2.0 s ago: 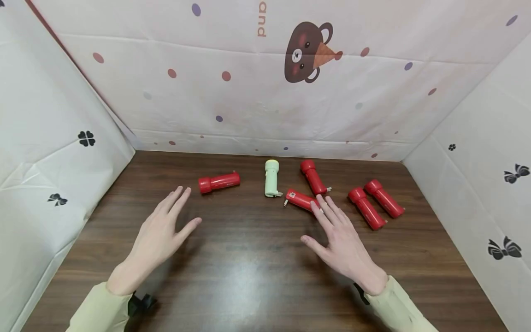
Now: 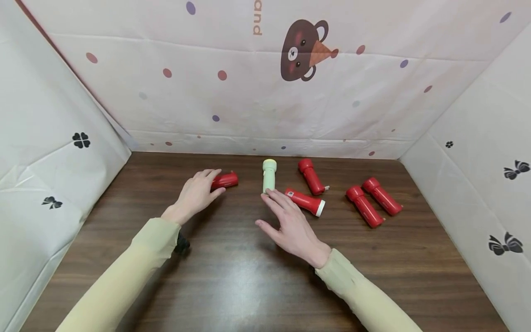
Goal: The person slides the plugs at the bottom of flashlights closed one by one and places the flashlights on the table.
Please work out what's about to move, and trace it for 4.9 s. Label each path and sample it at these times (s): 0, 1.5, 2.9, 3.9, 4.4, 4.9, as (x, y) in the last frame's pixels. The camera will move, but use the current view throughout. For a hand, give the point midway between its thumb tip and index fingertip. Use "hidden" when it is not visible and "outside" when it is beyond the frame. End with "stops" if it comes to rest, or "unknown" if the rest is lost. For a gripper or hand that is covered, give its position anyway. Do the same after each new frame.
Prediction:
red flashlight: (218, 183) (223, 184) (220, 200) (226, 204) stops
left hand: (222, 180) (225, 186) (224, 204) (227, 208) stops
right hand: (261, 210) (245, 194) (242, 199) (247, 206) stops

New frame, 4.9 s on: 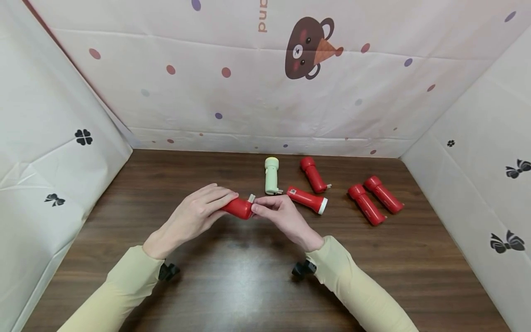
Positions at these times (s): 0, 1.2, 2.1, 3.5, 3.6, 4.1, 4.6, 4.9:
right hand: (252, 208) (251, 212) (249, 214) (246, 219) (246, 220) (248, 222) (245, 223) (243, 225)

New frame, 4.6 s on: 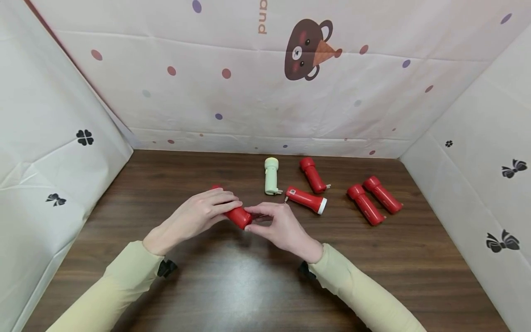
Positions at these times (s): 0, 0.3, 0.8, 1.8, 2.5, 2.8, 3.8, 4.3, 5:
red flashlight: (231, 207) (230, 211) (227, 214) (226, 214) (222, 215) (220, 215) (216, 211) (214, 210) (224, 203)
left hand: (235, 215) (234, 216) (230, 221) (229, 217) (226, 215) (223, 214) (216, 195) (216, 193) (218, 187)
right hand: (245, 222) (243, 225) (238, 232) (235, 231) (231, 233) (229, 233) (222, 231) (220, 230) (226, 224)

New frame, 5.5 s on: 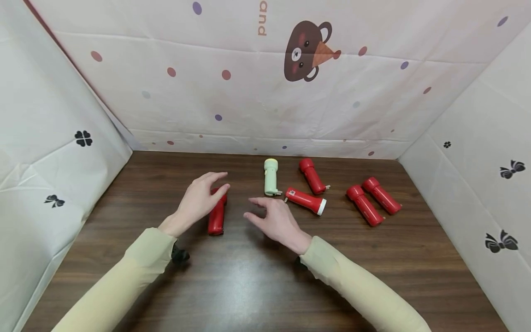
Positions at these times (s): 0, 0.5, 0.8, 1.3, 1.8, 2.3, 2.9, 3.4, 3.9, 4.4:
left hand: (228, 181) (245, 175) (253, 170) (263, 167) (270, 170) (274, 172) (271, 176) (269, 176) (264, 172) (264, 171)
right hand: (248, 209) (268, 198) (276, 193) (278, 188) (279, 188) (278, 194) (275, 196) (273, 192) (269, 192) (268, 194)

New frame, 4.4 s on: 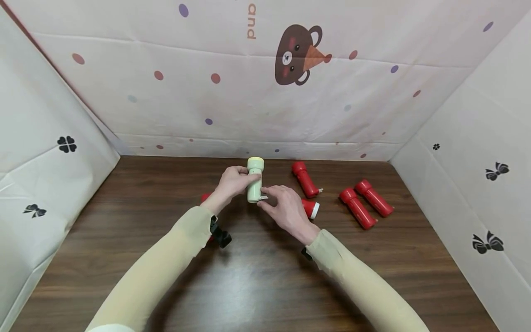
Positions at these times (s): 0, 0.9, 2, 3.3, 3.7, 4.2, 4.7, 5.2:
pale green flashlight: (255, 179) (257, 183) (255, 192) stops
left hand: (256, 175) (259, 180) (258, 190) stops
right hand: (260, 198) (264, 206) (266, 217) stops

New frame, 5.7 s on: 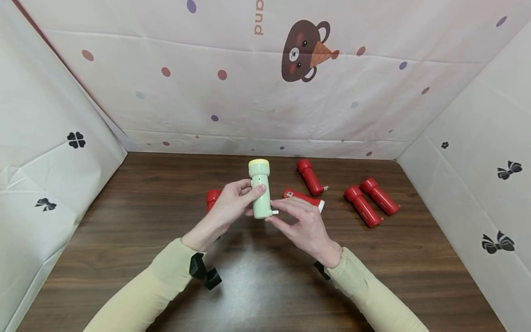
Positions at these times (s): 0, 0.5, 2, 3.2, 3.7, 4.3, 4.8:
pale green flashlight: (261, 188) (258, 188) (257, 188) (255, 187) (253, 187) (250, 190) (248, 194)
left hand: (265, 188) (263, 186) (262, 186) (259, 186) (257, 186) (253, 190) (251, 195)
right hand: (270, 214) (268, 214) (266, 212) (261, 211) (259, 211) (254, 211) (254, 214)

